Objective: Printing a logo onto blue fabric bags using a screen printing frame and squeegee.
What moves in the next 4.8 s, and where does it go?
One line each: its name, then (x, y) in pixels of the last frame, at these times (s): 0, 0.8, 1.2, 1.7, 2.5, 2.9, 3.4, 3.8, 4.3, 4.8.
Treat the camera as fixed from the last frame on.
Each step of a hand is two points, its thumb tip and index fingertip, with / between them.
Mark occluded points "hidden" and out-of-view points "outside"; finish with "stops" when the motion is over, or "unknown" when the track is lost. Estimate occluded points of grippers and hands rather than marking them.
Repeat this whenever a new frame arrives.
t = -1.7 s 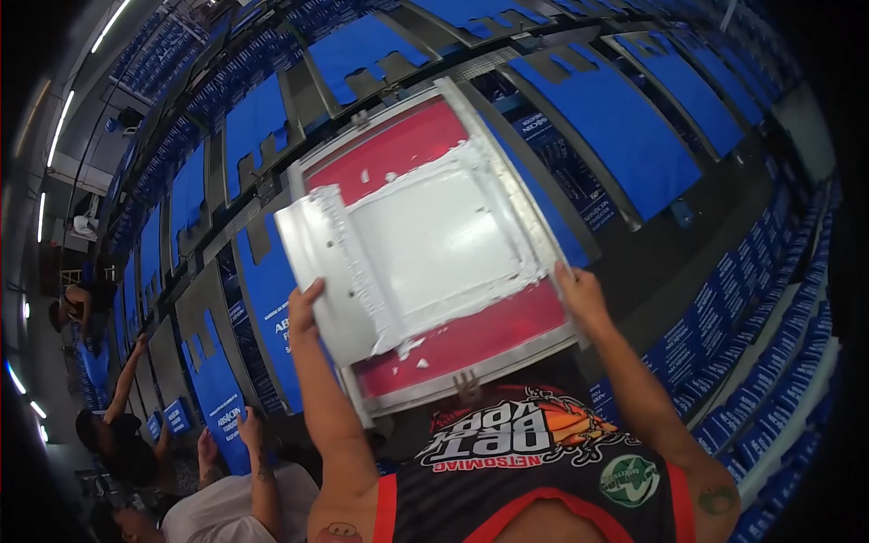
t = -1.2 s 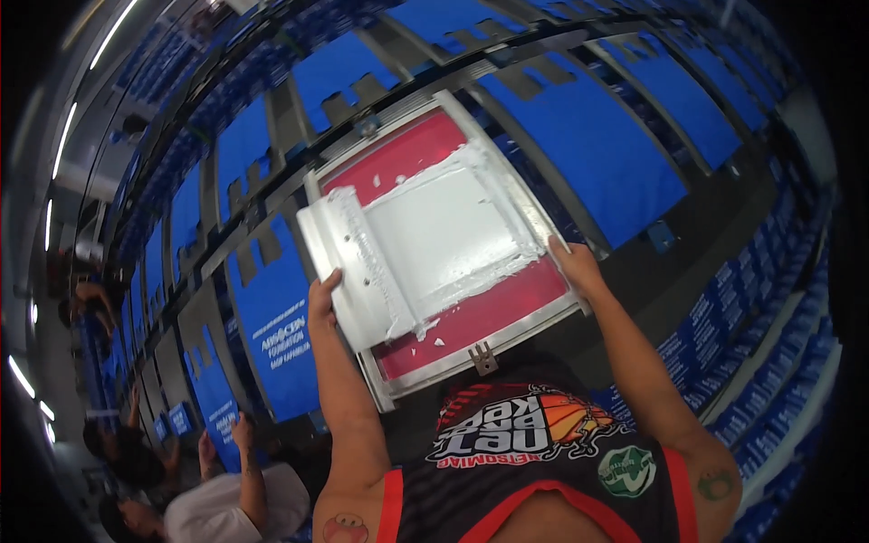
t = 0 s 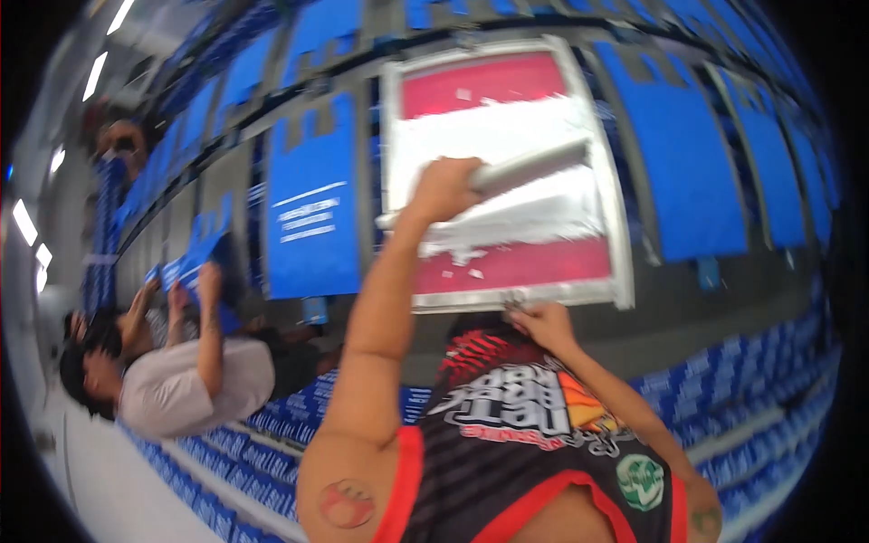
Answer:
metal screen printing frame with red mesh: (492, 170) (498, 165) (498, 165) (498, 165) (498, 165) (516, 184) stops
metal squeegee: (492, 183) (508, 249) (505, 150) (509, 165) (493, 108) (503, 109) (490, 145) (497, 224) (498, 176) (410, 181)
left hand: (481, 197)/(485, 173) (442, 264)/(438, 255) (441, 166)/(436, 155) (443, 183)/(440, 173) (484, 118)/(483, 99) (488, 116)/(486, 98) (481, 150)/(485, 133) (487, 232)/(496, 213) (491, 187)/(488, 171) (398, 181)/(399, 183)
right hand: (517, 318)/(522, 323) (581, 240)/(584, 240) (575, 150)/(573, 145) (581, 168)/(576, 162) (541, 275)/(554, 282) (515, 325)/(518, 331) (508, 329)/(509, 334) (511, 326)/(511, 330) (521, 333)/(531, 342) (622, 243)/(613, 260)

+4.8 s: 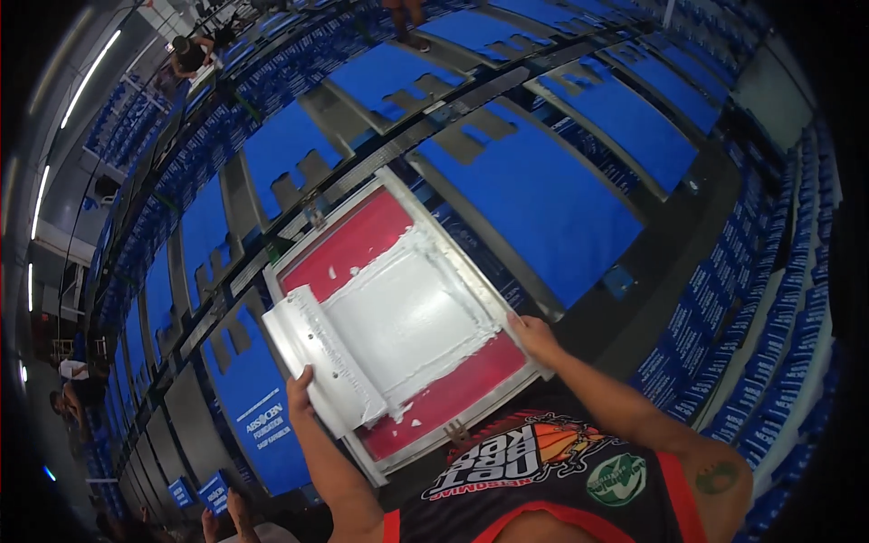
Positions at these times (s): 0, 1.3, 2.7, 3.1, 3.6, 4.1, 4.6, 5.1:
metal screen printing frame with red mesh: (401, 319) (517, 211) (531, 215) (527, 223) (528, 207) stops
metal squeegee: (320, 360) (464, 237) (488, 204) (566, 190) (574, 246) (518, 187) (514, 180) (508, 170)
left hand: (310, 367)/(314, 363) (459, 237)/(451, 238) (499, 207)/(477, 208) (567, 216)/(552, 201) (577, 253)/(569, 238) (483, 228)/(472, 221) (478, 211)/(469, 209) (477, 203)/(461, 196)
right hand: (512, 314)/(516, 325) (615, 189)/(617, 208) (613, 302)/(612, 309) (613, 303)/(610, 309) (617, 220)/(599, 182) (559, 162)/(558, 163) (555, 152)/(552, 153) (551, 147)/(544, 141)

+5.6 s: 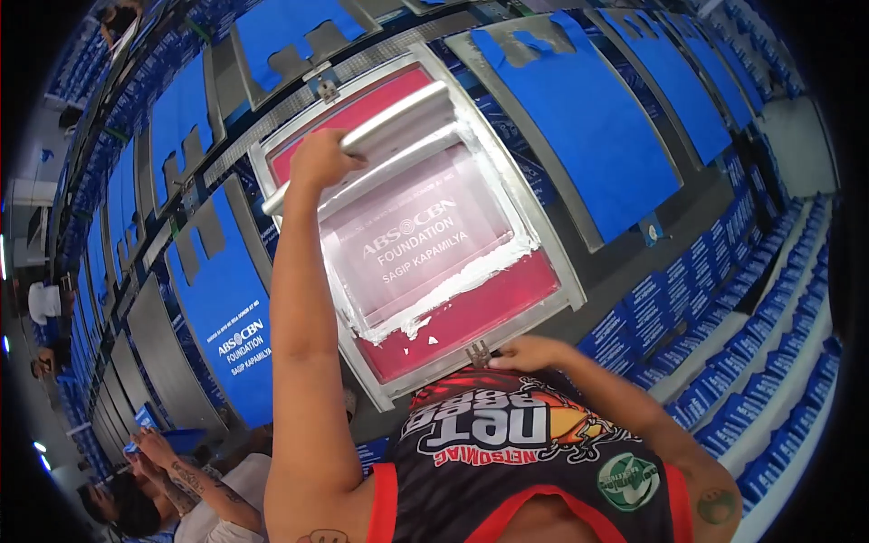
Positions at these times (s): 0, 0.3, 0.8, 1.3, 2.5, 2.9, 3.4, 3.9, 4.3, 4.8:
metal screen printing frame with red mesh: (411, 224) (413, 233) (405, 230) (410, 224) (524, 156) (569, 134) (582, 129) (574, 136) (588, 120) (568, 126)
metal squeegee: (367, 144) (371, 159) (380, 204) (396, 224) (430, 178) (501, 139) (525, 121) (585, 127) (623, 167) (612, 184)
left hand: (362, 162)/(355, 146) (365, 173)/(352, 154) (378, 217)/(368, 193) (389, 240)/(380, 212) (417, 186)/(409, 182) (498, 136)/(487, 138) (536, 126)/(515, 121) (574, 134)/(578, 118) (617, 179)/(616, 160) (573, 205)/(571, 204)
right hand: (490, 364)/(504, 365) (485, 369)/(492, 370) (478, 362)/(481, 367) (479, 360)/(484, 366) (648, 191)/(636, 204) (678, 157)/(669, 173) (675, 155)/(672, 157) (645, 250)/(643, 259) (661, 233)/(653, 231) (642, 157)/(638, 157)

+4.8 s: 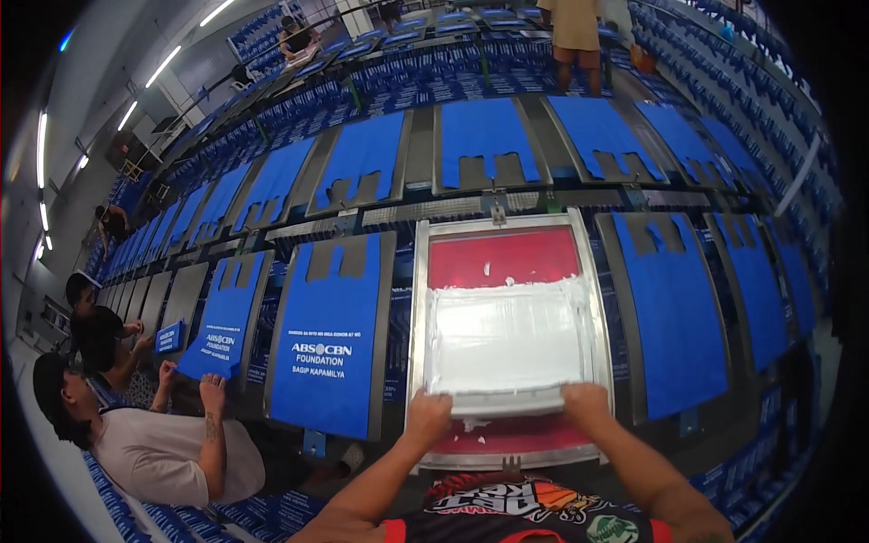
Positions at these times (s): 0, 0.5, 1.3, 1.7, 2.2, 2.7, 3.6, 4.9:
metal squeegee: (505, 403) (512, 402) (512, 286) (510, 264) (507, 276) (500, 342) (505, 390) (511, 353)
left hand: (448, 401)/(445, 400) (454, 399)/(454, 397) (464, 303)/(458, 288) (501, 282)/(498, 262) (498, 287)/(499, 269) (485, 345)/(495, 331) (488, 393)/(497, 383) (445, 357)/(443, 351)
right hand: (569, 391)/(567, 389) (578, 396)/(575, 385) (573, 292)/(572, 279) (521, 472)/(526, 480) (509, 474)/(507, 480) (503, 470)/(502, 476) (521, 477)/(530, 460) (573, 353)/(571, 350)

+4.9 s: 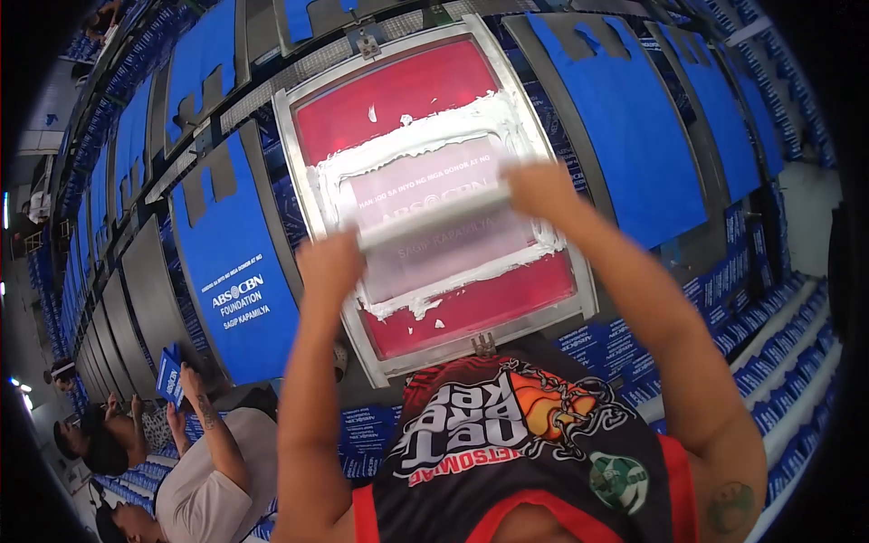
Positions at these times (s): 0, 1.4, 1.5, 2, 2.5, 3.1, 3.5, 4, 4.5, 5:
metal screen printing frame with red mesh: (428, 197) (441, 207) (438, 207) (446, 218) (463, 232) (437, 196) (441, 202) (442, 210) (504, 195) (648, 181)
metal squeegee: (434, 217) (401, 91) (395, 102) (392, 114) (395, 95) (428, 226) (426, 217) (399, 204) (373, 208) (549, 183)
left hand: (355, 252)/(350, 244) (383, 121)/(375, 94) (384, 126)/(377, 100) (385, 130)/(381, 103) (382, 118)/(375, 90) (414, 234)/(424, 210) (414, 231)/(417, 203) (388, 225)/(372, 207) (347, 249)/(349, 229) (540, 199)/(524, 186)
right hand: (515, 195)/(512, 192) (483, 359)/(486, 363) (485, 361)/(486, 364) (489, 366)/(485, 367) (500, 386)/(490, 385) (479, 350)/(477, 349) (483, 352)/(482, 353) (513, 337)/(523, 340) (583, 243)/(575, 250) (698, 230)/(684, 239)

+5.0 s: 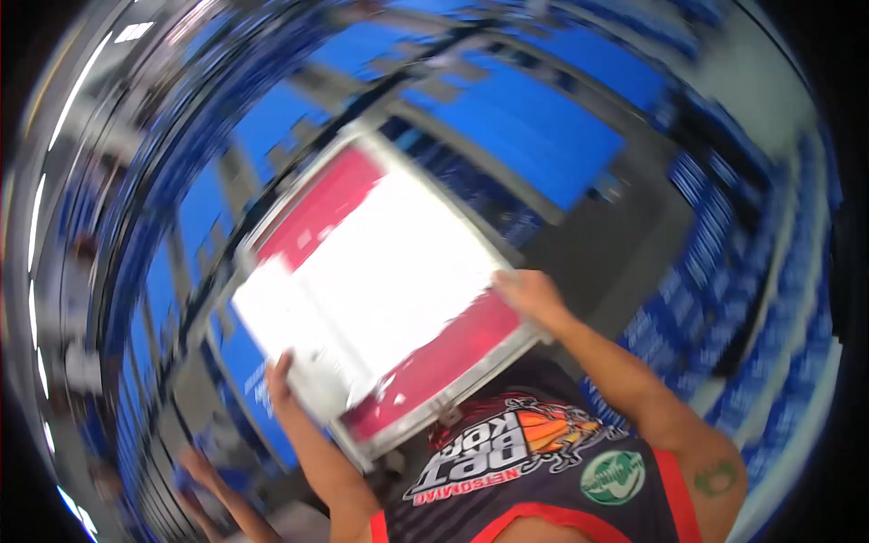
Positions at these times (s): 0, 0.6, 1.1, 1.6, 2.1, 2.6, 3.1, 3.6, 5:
metal screen printing frame with red mesh: (391, 282) (373, 305) (366, 310) (369, 308) (372, 322) (372, 322) (362, 332) (367, 324) (360, 306)
metal squeegee: (299, 339) (307, 349) (307, 353) (313, 348) (304, 351) (303, 367) (351, 342) (357, 337) (383, 327)
left hand: (281, 356)/(287, 348) (298, 356)/(300, 348) (298, 360)/(300, 351) (304, 353)/(306, 345) (296, 357)/(296, 351) (296, 364)/(285, 357) (351, 364)/(338, 341) (353, 356)/(342, 335) (336, 370)/(335, 367)
right hand: (485, 281)/(493, 293) (486, 266)/(495, 277) (491, 255)/(505, 266) (497, 265)/(508, 253) outside outside (459, 398)/(461, 405) (463, 400)/(468, 406) (429, 273)/(428, 272)

